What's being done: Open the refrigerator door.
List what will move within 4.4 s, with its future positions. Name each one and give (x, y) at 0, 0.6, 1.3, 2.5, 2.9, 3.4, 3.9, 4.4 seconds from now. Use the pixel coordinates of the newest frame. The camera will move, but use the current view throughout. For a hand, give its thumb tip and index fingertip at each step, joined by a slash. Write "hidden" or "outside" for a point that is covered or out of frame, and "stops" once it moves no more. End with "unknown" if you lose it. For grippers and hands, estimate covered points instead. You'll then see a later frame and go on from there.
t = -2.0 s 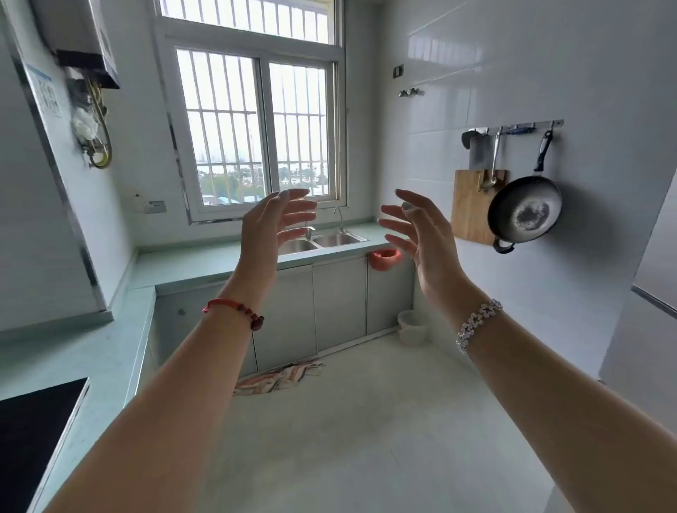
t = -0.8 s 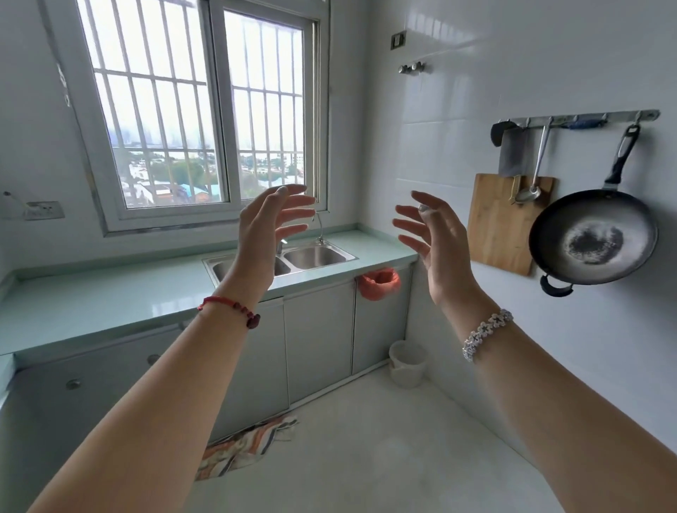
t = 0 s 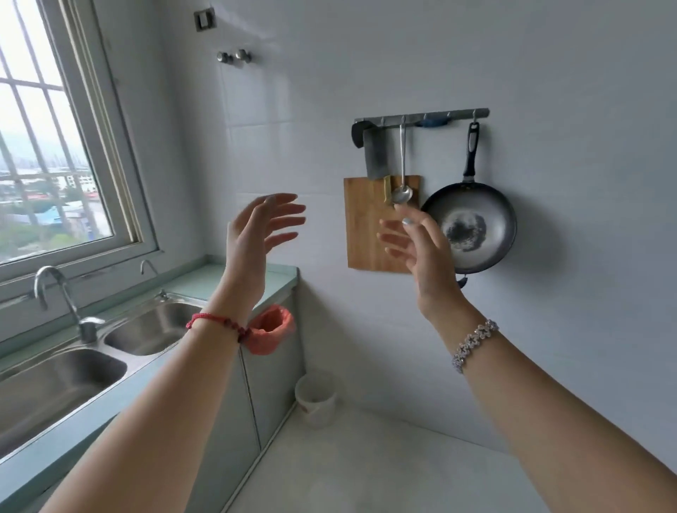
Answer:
left hand: (275, 199)/(296, 200) (443, 170)/(460, 170) (523, 164)/(540, 164) outside outside outside outside outside
right hand: (403, 221)/(393, 208) (535, 190)/(527, 181) (601, 182)/(601, 173) outside outside outside outside outside

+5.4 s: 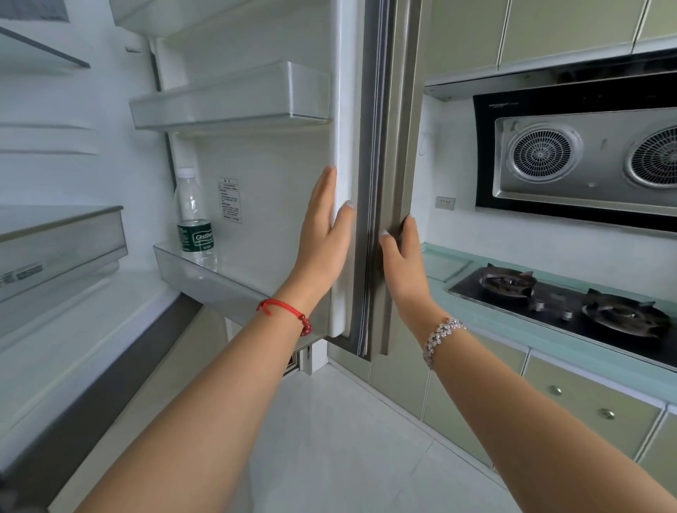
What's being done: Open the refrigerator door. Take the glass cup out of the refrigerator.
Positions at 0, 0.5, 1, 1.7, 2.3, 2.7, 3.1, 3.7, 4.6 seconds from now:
upper refrigerator door: (280, 169) (288, 162) (293, 166) (309, 166) (342, 163) stops
left hand: (344, 204)/(332, 168) (367, 201)/(372, 167) (385, 198)/(395, 170) (393, 188)/(399, 167) (353, 167)/(358, 156) (250, 156)/(267, 163) (121, 167)/(141, 168) (6, 171)/(7, 164) outside
right hand: (380, 229)/(399, 214) (410, 212)/(426, 205) (411, 206)/(423, 199) (410, 199)/(415, 192) (385, 171)/(381, 158) (314, 164)/(306, 152) (218, 173)/(204, 160) (97, 173)/(94, 158) outside

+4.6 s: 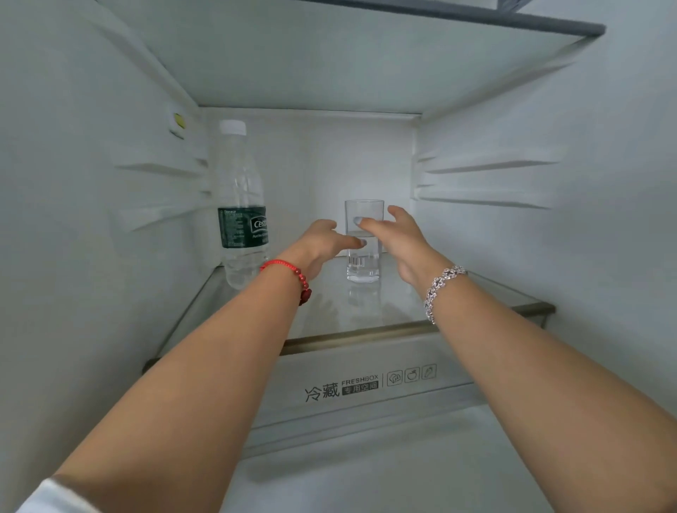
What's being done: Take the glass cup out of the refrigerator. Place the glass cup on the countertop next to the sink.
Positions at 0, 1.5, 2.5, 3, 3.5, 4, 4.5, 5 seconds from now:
clear glass cup: (364, 241) (260, 300) hidden hidden hidden hidden hidden hidden
left hand: (366, 240)/(334, 223) (274, 312)/(250, 255) unknown
right hand: (357, 218)/(386, 208) (142, 246)/(288, 205) unknown

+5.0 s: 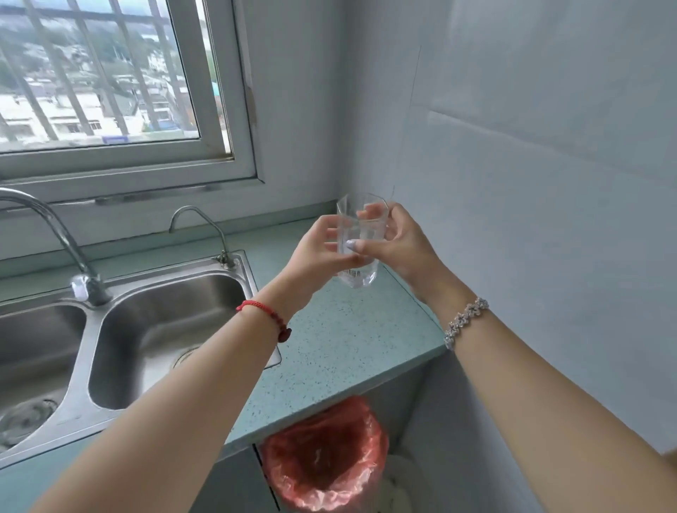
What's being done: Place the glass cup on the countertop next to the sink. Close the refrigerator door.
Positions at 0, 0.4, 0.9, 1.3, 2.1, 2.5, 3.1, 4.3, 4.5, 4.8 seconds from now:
clear glass cup: (360, 240) (357, 255) (353, 279) (351, 281) (351, 283) (351, 283) (351, 283) hidden hidden hidden
left hand: (372, 256)/(356, 225) (367, 268)/(349, 246) (359, 289)/(346, 269) (358, 291)/(344, 271) (345, 280)/(332, 262) (319, 184)/(329, 180) (370, 103)/(402, 101) unknown
right hand: (349, 243)/(362, 213) (350, 260)/(358, 236) (346, 283)/(351, 262) (347, 287)/(348, 265) (372, 245)/(368, 239) (407, 187)/(395, 177) (558, 139)/(527, 107) unknown

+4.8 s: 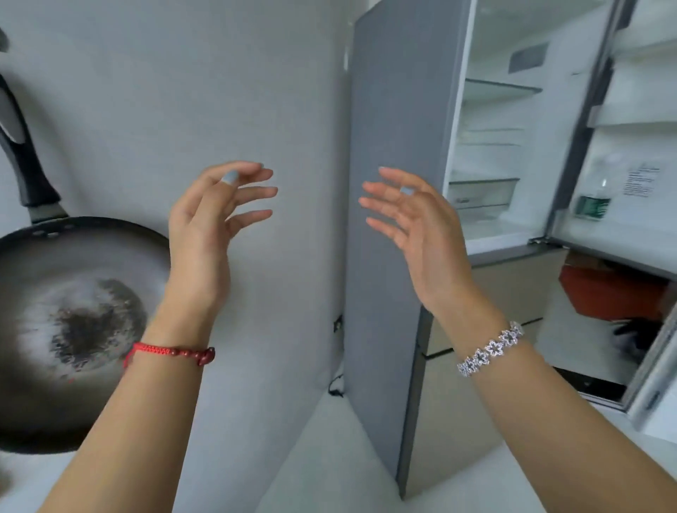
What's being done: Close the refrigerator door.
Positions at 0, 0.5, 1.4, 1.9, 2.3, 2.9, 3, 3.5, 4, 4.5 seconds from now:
left hand: (234, 177)/(261, 172) (421, 193)/(440, 189) (621, 183)/(641, 181) (648, 174)/(665, 174) outside outside outside outside outside outside
right hand: (397, 194)/(377, 175) (568, 215)/(545, 195) outside outside outside outside outside outside outside outside

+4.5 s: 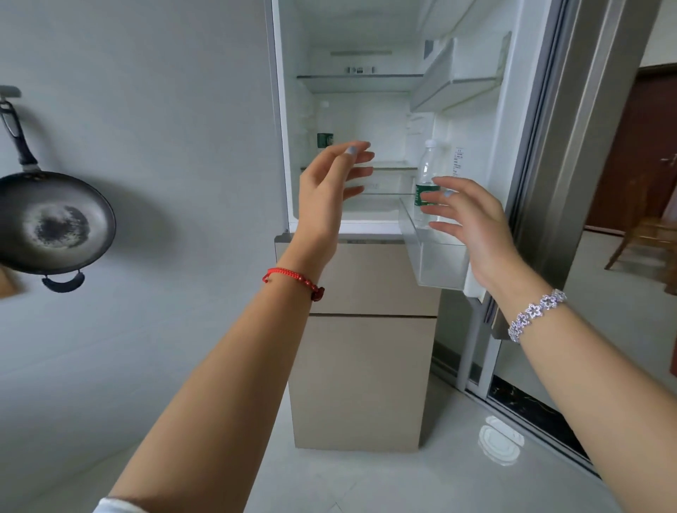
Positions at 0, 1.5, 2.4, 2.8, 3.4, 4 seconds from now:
upper refrigerator door: (502, 143) (424, 155) (367, 154) (364, 153) (347, 161) (344, 166)
left hand: (350, 152)/(371, 150) (433, 140)/(413, 118) (277, 140)/(278, 127) (261, 140)/(265, 136) (262, 142)/(272, 145) (266, 142)/(269, 153)
right hand: (446, 194)/(431, 178) (448, 185)/(475, 134) (290, 171)/(295, 138) (287, 167)/(286, 140) (289, 165)/(284, 143) (292, 164)/(288, 144)

